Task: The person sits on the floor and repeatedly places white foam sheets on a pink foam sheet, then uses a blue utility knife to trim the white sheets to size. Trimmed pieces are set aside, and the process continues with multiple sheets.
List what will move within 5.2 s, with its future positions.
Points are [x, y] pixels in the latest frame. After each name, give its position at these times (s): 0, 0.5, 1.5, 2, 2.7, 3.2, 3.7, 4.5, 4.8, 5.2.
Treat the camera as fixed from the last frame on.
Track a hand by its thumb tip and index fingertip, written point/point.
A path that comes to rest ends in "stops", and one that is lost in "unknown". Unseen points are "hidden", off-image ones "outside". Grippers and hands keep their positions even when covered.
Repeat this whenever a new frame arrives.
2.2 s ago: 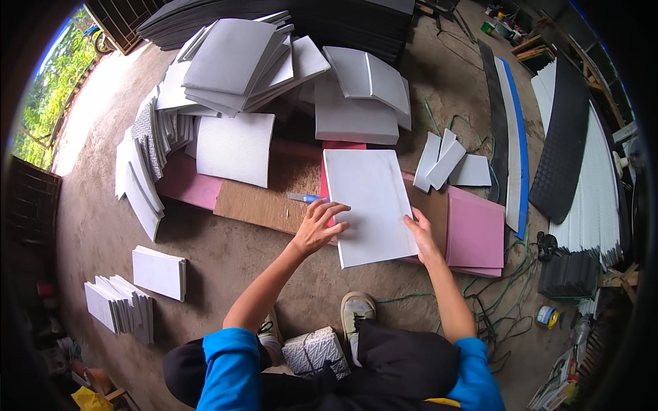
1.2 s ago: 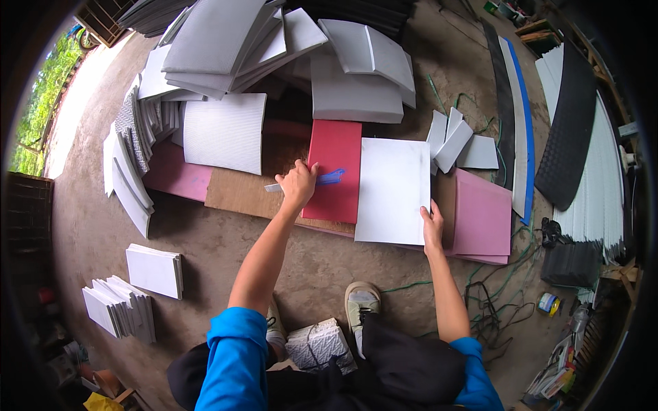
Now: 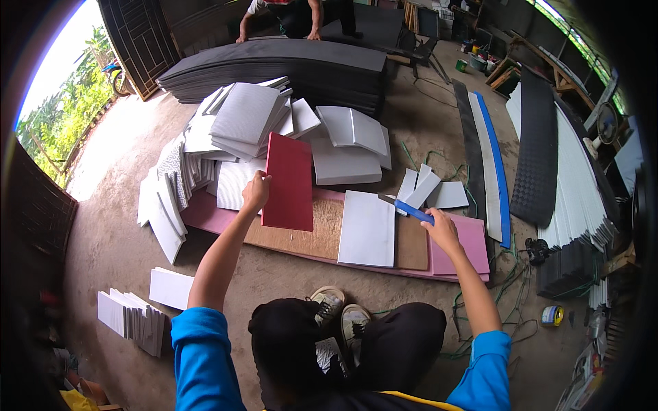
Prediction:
red rectangular template board: [289, 183] [362, 230] [362, 228] [362, 227] [362, 228] [362, 227] [362, 227] [360, 226] [354, 226] [353, 226]
blue utility knife: [409, 211] [418, 237] stops
left hand: [270, 175]/[265, 177] [348, 231]/[344, 228] [343, 276]/[345, 241] [346, 275]/[347, 240] [347, 274]/[350, 242] [346, 275]/[350, 242] [350, 259]/[348, 239] [352, 242]/[343, 234] [341, 246]/[334, 231] [355, 249]/[353, 224]
right hand: [422, 224]/[428, 215] [421, 256]/[431, 249] [382, 244]/[388, 231] [383, 244]/[388, 230] [384, 244]/[387, 231] [384, 244]/[388, 232] [384, 244]/[389, 233] [381, 243]/[387, 231] [373, 243]/[380, 232] [371, 243]/[379, 231]

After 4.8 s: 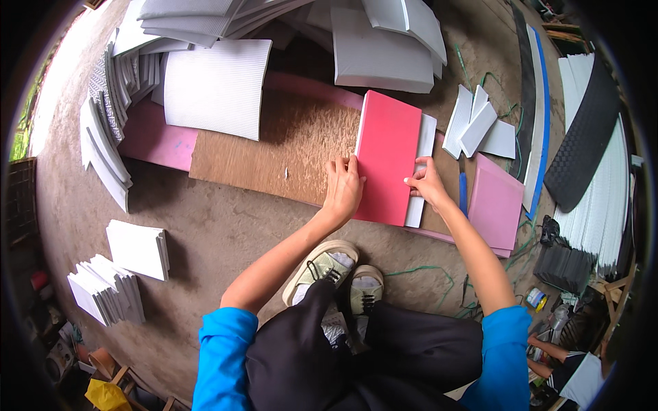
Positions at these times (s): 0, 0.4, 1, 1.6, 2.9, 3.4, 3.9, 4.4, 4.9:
blue utility knife: [463, 188] [463, 188] [461, 183] [443, 179] [401, 235] [434, 160] [417, 147] [391, 262] [429, 198]
left hand: [360, 181]/[352, 156] [381, 189]/[384, 151] [379, 216]/[394, 156] unknown
right hand: [405, 180]/[414, 163] [400, 176]/[412, 161] [450, 193]/[463, 186] [440, 171]/[432, 189] [394, 230]/[396, 230] [426, 164]/[429, 166] [410, 125]/[405, 130] [386, 254]/[388, 251] [421, 187]/[423, 194]

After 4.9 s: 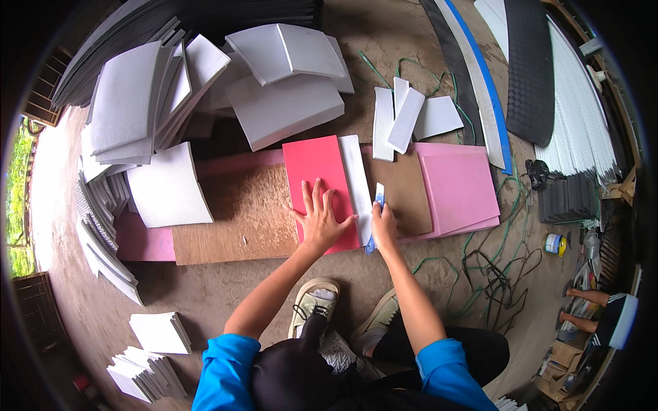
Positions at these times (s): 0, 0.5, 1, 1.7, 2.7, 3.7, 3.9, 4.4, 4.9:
white foam sheet: [358, 188] [364, 185] [410, 241] [438, 222] [456, 215] [460, 203] [431, 217] [438, 230] [432, 238]
red rectangular template board: [321, 193] [295, 186] [352, 329] stops
blue utility knife: [376, 211] [422, 201] [473, 246] [480, 232] [471, 237] [425, 231] [470, 223] [491, 211] [488, 214]
left hand: [353, 218]/[331, 192] [322, 201]/[306, 177] [415, 166]/[400, 126] [441, 191]/[433, 174] [451, 195]/[440, 180] [445, 169]/[447, 150] [416, 168]/[429, 136] [434, 203]/[418, 161] [436, 190]/[408, 175]
right hand: [369, 203]/[377, 207] [397, 203]/[414, 201] [449, 252]/[465, 242] [468, 250]/[468, 246] [473, 249]/[466, 246] [430, 230]/[425, 239] [473, 226]/[461, 232] [464, 225]/[479, 218] [466, 226]/[478, 222]

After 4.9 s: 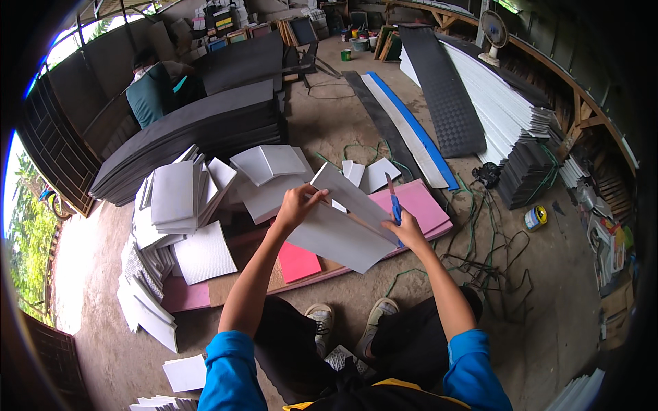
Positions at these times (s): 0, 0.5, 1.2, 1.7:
white foam sheet: [344, 223] [338, 193] [332, 197] [328, 201]
blue utility knife: [396, 208] [381, 211] [384, 202] [375, 197]
left hand: [327, 195]/[320, 197] [319, 180]/[311, 179] [308, 183]/[302, 183] [309, 187]/[302, 189]
right hand: [383, 220]/[394, 216] [380, 218]/[393, 217] [379, 203]/[393, 209] [369, 200]/[383, 205]

